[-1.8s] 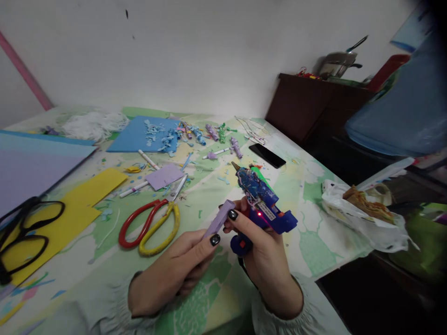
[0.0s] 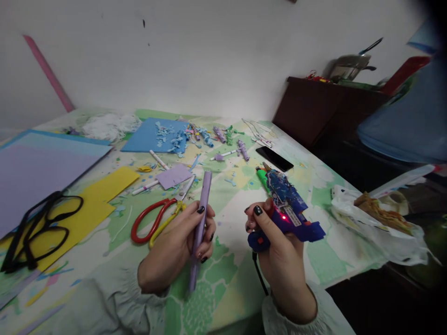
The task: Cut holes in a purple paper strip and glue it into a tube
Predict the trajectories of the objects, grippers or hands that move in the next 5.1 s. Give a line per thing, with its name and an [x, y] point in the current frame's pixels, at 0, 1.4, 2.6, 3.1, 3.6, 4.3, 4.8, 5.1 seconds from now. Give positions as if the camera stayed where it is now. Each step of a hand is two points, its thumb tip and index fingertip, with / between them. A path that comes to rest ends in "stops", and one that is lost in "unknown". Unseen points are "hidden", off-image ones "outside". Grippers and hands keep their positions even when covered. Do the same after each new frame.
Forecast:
purple paper tube with holes: [200, 223] [190, 212] [194, 208] [176, 227] [183, 237] [202, 193] [209, 185] [210, 191]
blue hot glue gun: [285, 208] [259, 250] [263, 239] [262, 231] [288, 190] [303, 195] stops
left hand: [208, 208]/[214, 217] [196, 198]/[199, 198] [202, 203]/[195, 194] [195, 209]/[186, 202] [194, 197]/[196, 208] [198, 175]/[196, 176] [203, 174]/[196, 176] [202, 177]/[195, 180]
right hand: [255, 207]/[257, 210] [232, 255]/[238, 262] [295, 249]/[253, 230] [273, 225]/[255, 226] [286, 195]/[291, 196] [258, 177]/[254, 178] [221, 185]/[214, 201] [220, 187]/[215, 208]

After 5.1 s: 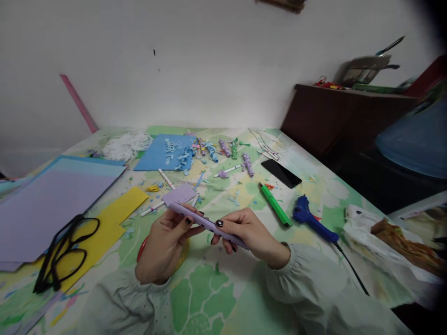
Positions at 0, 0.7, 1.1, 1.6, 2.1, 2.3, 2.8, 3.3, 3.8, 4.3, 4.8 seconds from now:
purple paper tube with holes: [207, 224] [204, 224] [196, 222] [196, 225] [200, 217] [201, 217] [201, 218] [212, 213] [212, 210] [212, 211] [205, 216]
left hand: [198, 213]/[193, 212] [195, 213]/[188, 206] [203, 221]/[191, 212] [198, 216]/[190, 211] [187, 207]/[180, 195] [183, 207]/[176, 198] [176, 205]/[175, 204] [175, 201]/[171, 203] [164, 196]/[161, 214] [179, 207]/[175, 222] [209, 232]/[214, 229]
right hand: [217, 221]/[212, 241] [218, 227]/[207, 236] [209, 238]/[207, 233] [209, 241]/[209, 236] [215, 237]/[219, 225] [215, 235]/[219, 225] [215, 235]/[218, 226] [219, 222]/[217, 218] [223, 213]/[219, 214] [224, 211]/[222, 220] [212, 225]/[212, 223]

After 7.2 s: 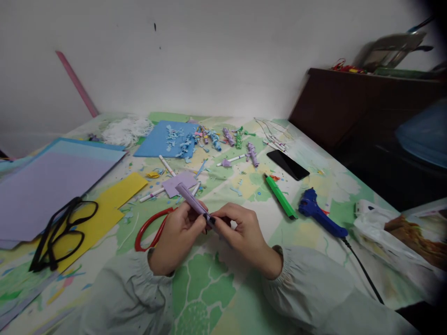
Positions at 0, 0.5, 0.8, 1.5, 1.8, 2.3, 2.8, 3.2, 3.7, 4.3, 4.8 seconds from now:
purple paper tube with holes: [203, 213] [205, 214] [207, 216] [189, 228] [179, 221] [181, 220] [195, 215] [210, 230] [214, 239] [222, 244] [223, 242]
blue hot glue gun: [317, 211] [317, 211] [317, 211] [310, 207] [311, 208] [316, 210] [233, 223] [224, 231] [223, 228] stops
left hand: [210, 215]/[207, 211] [210, 217]/[208, 213] [212, 217]/[209, 215] [196, 202]/[197, 217] [190, 200]/[191, 217] [192, 197]/[191, 217] [209, 225]/[203, 229] [222, 239]/[212, 249] [219, 241]/[213, 252] [215, 242]/[212, 257] [213, 243]/[211, 257]
right hand: [214, 219]/[208, 224] [216, 217]/[212, 225] [217, 216]/[214, 225] [315, 224]/[316, 211] [316, 218]/[319, 220] [309, 224]/[309, 222] [243, 228]/[237, 208] [235, 232]/[229, 214] [236, 234]/[229, 213] stops

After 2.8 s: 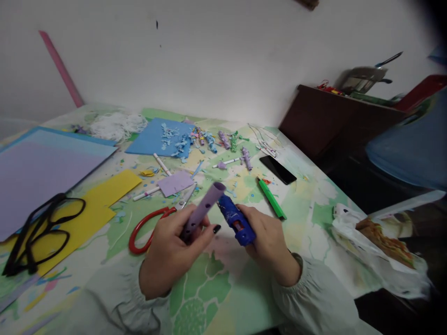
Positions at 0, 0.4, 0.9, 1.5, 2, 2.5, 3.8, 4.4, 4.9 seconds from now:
purple paper tube with holes: [198, 214] [212, 228] [216, 237] [222, 241] [224, 240] [222, 233] [189, 217] stops
blue hot glue gun: [236, 221] [226, 229] [225, 226] [225, 227] [224, 226] [224, 225] [241, 238] [236, 240] [236, 246]
left hand: [211, 223]/[205, 227] [223, 237]/[213, 246] [220, 238]/[215, 249] [215, 240]/[213, 253] [213, 241]/[213, 254] [218, 237]/[215, 247] [191, 196]/[192, 200] stops
right hand: [241, 226]/[237, 208] [233, 231]/[228, 214] [235, 232]/[229, 213] [235, 233]/[230, 211] [235, 235]/[229, 212] [234, 235]/[228, 215] [240, 251]/[234, 230] [237, 251]/[231, 231] [239, 258]/[229, 236]

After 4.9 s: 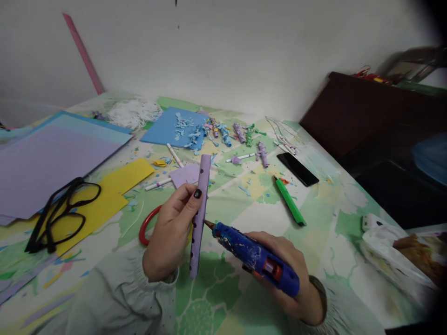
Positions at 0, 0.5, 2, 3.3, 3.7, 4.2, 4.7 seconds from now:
purple paper tube with holes: [200, 215] [202, 215] [203, 212] [203, 199] [214, 204] [215, 215] [220, 233]
blue hot glue gun: [254, 257] [254, 253] [247, 257] [305, 202] [315, 212] [324, 223] [324, 223]
left hand: [203, 192]/[204, 198] [209, 193]/[208, 200] [212, 193]/[208, 201] [209, 189]/[203, 191] [219, 203]/[209, 196] [222, 215]/[215, 208] [229, 232]/[236, 233]
right hand: [256, 268]/[246, 242] [254, 263]/[247, 236] [255, 272]/[244, 243] [295, 214]/[314, 196] [314, 219]/[341, 209] [243, 229]/[243, 216] [251, 241]/[247, 240]

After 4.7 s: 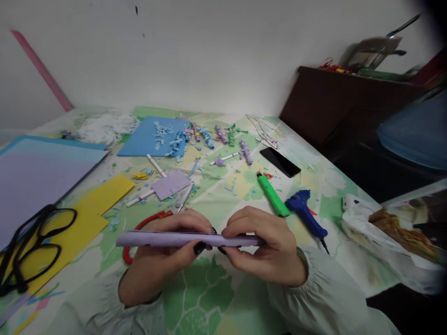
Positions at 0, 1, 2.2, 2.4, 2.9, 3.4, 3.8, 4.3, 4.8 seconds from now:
purple paper tube with holes: [196, 240] [188, 257] [189, 244] [187, 243] [185, 222] [179, 220] [183, 213] [210, 200] [214, 199]
left hand: [207, 237]/[212, 237] [213, 261]/[223, 256] [213, 255]/[214, 241] [212, 251]/[212, 241] [203, 222]/[200, 222] [199, 216]/[194, 220] [197, 214]/[198, 203] [191, 214]/[185, 198] [193, 215]/[190, 201]
right hand: [227, 243]/[222, 242] [223, 254]/[222, 254] [220, 252]/[218, 240] [217, 253]/[217, 240] [220, 233]/[215, 218] [224, 229]/[222, 211] [237, 209]/[232, 200] [252, 191]/[247, 187] [254, 188]/[248, 184]

